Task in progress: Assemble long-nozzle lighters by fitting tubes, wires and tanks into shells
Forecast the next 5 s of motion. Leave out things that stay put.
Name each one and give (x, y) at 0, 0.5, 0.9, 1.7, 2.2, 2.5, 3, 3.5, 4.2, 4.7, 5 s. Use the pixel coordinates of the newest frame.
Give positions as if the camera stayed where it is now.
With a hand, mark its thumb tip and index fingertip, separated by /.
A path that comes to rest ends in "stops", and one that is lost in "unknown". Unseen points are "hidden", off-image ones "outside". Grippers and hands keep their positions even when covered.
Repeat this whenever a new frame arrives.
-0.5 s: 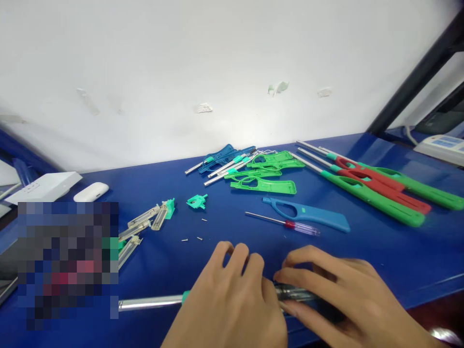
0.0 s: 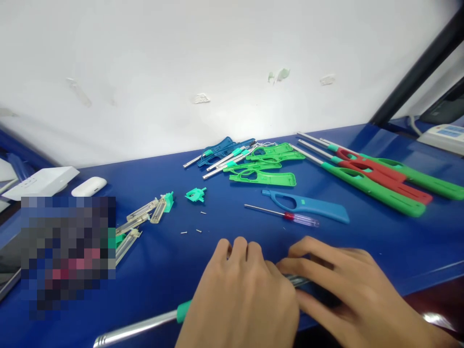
open blue lighter with silver nozzle: (245, 293) (250, 274) stops
left hand: (274, 273)/(268, 284) (272, 268)/(267, 276) (268, 267)/(266, 276) (256, 262)/(256, 274) (256, 264)/(258, 278) (258, 267)/(262, 279) (254, 267)/(261, 272) (265, 267)/(267, 275) (263, 270)/(263, 278) (258, 285)/(270, 283) (267, 285)/(277, 265)
right hand: (288, 285)/(278, 275) (280, 282)/(276, 259) (286, 270)/(277, 267) (285, 272)/(279, 266) (285, 274)/(279, 267) (285, 272)/(280, 267) (286, 273)/(278, 266) stops

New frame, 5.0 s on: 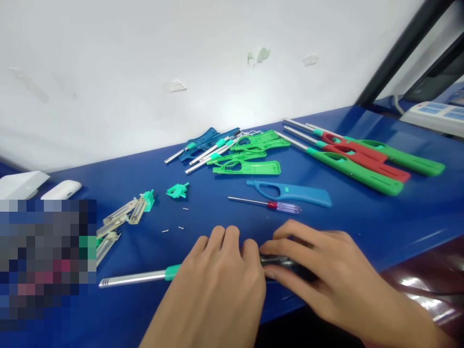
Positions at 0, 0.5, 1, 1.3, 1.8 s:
left hand: (248, 277)/(260, 256) (234, 269)/(242, 270) (242, 268)/(247, 279) (220, 271)/(234, 265) (230, 278)/(230, 276)

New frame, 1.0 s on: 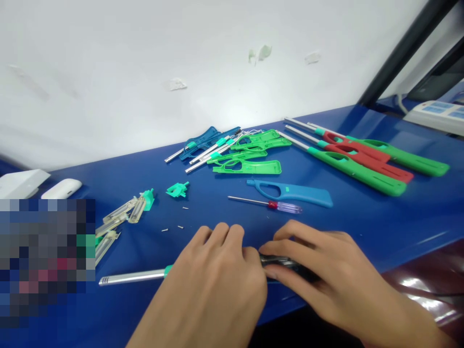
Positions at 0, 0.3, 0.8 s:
left hand: (242, 267)/(248, 278) (220, 269)/(235, 263) (230, 277)/(230, 275)

